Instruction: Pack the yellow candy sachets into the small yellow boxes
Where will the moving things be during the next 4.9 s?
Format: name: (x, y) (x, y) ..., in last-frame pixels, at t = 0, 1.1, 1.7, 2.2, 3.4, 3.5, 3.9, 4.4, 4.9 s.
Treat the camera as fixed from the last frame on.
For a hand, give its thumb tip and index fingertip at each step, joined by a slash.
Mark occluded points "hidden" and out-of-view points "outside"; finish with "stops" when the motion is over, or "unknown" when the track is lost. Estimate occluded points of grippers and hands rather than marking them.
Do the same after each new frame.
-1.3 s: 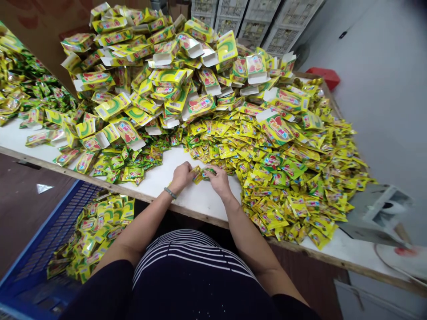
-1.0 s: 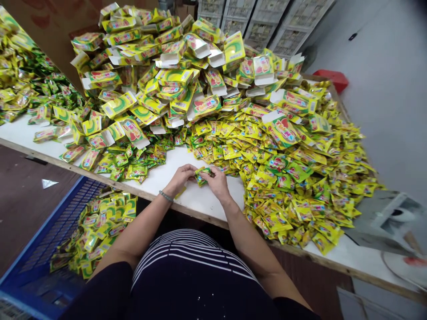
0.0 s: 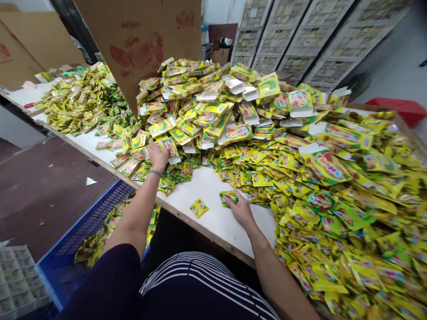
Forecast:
bunch of yellow and green sachets: (229, 197) (240, 191) (235, 193) (232, 192) hidden hidden hidden hidden hidden
small yellow box: (168, 148) (222, 198) (221, 201) (221, 201) (218, 193) (217, 195) (217, 199) (219, 202) (216, 200)
left hand: (170, 147)/(153, 139) (226, 193)/(220, 196) (229, 201)/(225, 198) (229, 204)/(228, 199) (224, 188)/(216, 176) (223, 188)/(218, 180) (222, 188)/(216, 182) (224, 193)/(223, 188) (222, 189)/(220, 184)
right hand: (223, 196)/(225, 195) (234, 188)/(236, 187) (229, 193)/(230, 190) (229, 193)/(227, 190) (227, 189)/(226, 184) (225, 190)/(222, 188) (227, 190)/(223, 188) (227, 193)/(225, 191) (224, 195)/(220, 188)

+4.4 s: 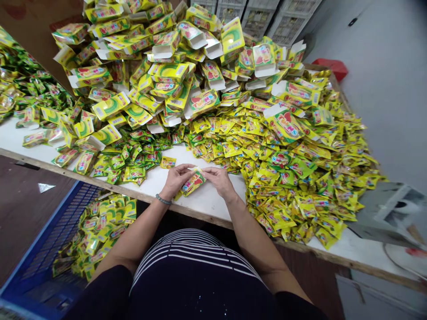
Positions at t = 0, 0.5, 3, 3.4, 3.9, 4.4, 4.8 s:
bunch of yellow and green sachets: hidden hidden (193, 166) (204, 169) (203, 167) (198, 169) (197, 169)
left hand: (197, 173)/(195, 168) (194, 169)/(192, 164) (187, 149)/(183, 153) (184, 165)/(178, 164) (193, 167)/(190, 164) (194, 165)/(189, 165) (194, 165)/(188, 168)
right hand: (200, 172)/(198, 170) (197, 175)/(192, 168) (194, 167)/(193, 160) (198, 170)/(201, 163) (200, 167)/(204, 166) (198, 165)/(200, 167) (195, 167)/(199, 166)

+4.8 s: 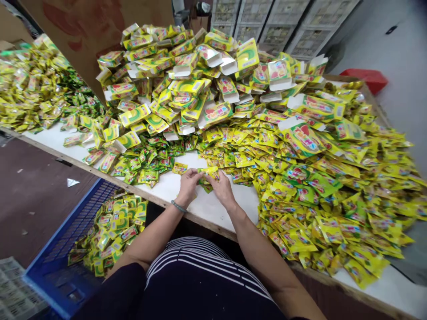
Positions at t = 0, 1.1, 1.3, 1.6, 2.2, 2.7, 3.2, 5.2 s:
bunch of yellow and green sachets: (207, 176) (211, 175) (215, 171) (217, 182) (213, 190) (212, 195) (209, 195) hidden
right hand: (206, 174)/(210, 173) (209, 175)/(211, 172) (212, 173)/(213, 169) (215, 186)/(214, 182) (212, 189)/(216, 191) (212, 191)/(215, 198) (212, 194)/(213, 198) (209, 192)/(209, 199)

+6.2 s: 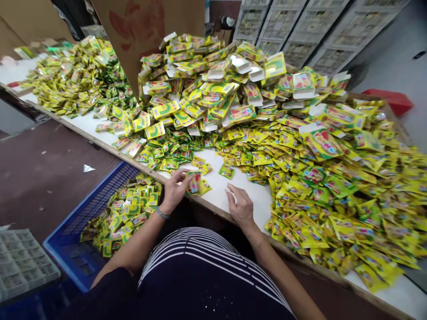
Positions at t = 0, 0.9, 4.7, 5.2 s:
left hand: (193, 177)/(190, 172) (112, 183)/(111, 184) (126, 189)/(124, 190) (125, 190)/(123, 191)
right hand: (228, 193)/(226, 185) (227, 197)/(223, 197) unknown

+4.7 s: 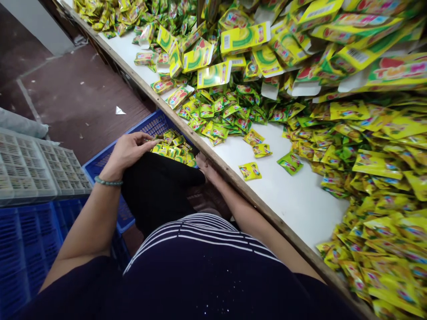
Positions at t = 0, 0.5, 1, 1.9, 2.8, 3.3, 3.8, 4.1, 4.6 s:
small yellow box: (213, 76) (213, 76) (213, 76) (213, 76) (213, 76) (213, 76) (213, 76) (213, 76) (212, 58)
yellow candy sachet: (250, 171) (250, 171) (250, 171) (250, 171) (255, 168) (275, 170) (272, 180) (275, 183) (289, 168)
green candy sachet: (290, 164) (290, 164) (290, 164) (290, 164) (309, 160) (298, 166) (286, 173) (282, 176) (293, 165)
left hand: (160, 141)/(155, 142) (158, 142)/(154, 142) (144, 145)/(142, 147) unknown

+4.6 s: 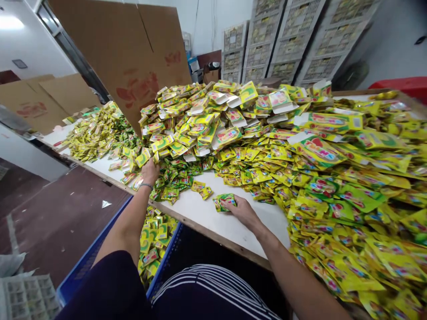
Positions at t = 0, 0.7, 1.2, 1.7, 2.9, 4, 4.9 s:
small yellow box: (154, 160) (212, 191) (224, 196) (220, 196) (216, 195) (217, 198) hidden
yellow candy sachet: (223, 204) (235, 186) (239, 185) (230, 185) hidden hidden hidden
green candy sachet: (225, 201) (239, 184) (242, 184) (232, 182) hidden hidden hidden
left hand: (158, 166)/(156, 161) (214, 189)/(212, 186) (227, 190)/(224, 188) (227, 193)/(224, 188) (221, 187)/(216, 180) (220, 189)/(218, 183) (174, 194)/(174, 194)
right hand: (222, 202)/(223, 203) (234, 184)/(235, 185) (235, 186)/(239, 188) (231, 185)/(232, 183) (225, 186)/(222, 183) (224, 190)/(220, 185) (201, 189)/(202, 180)

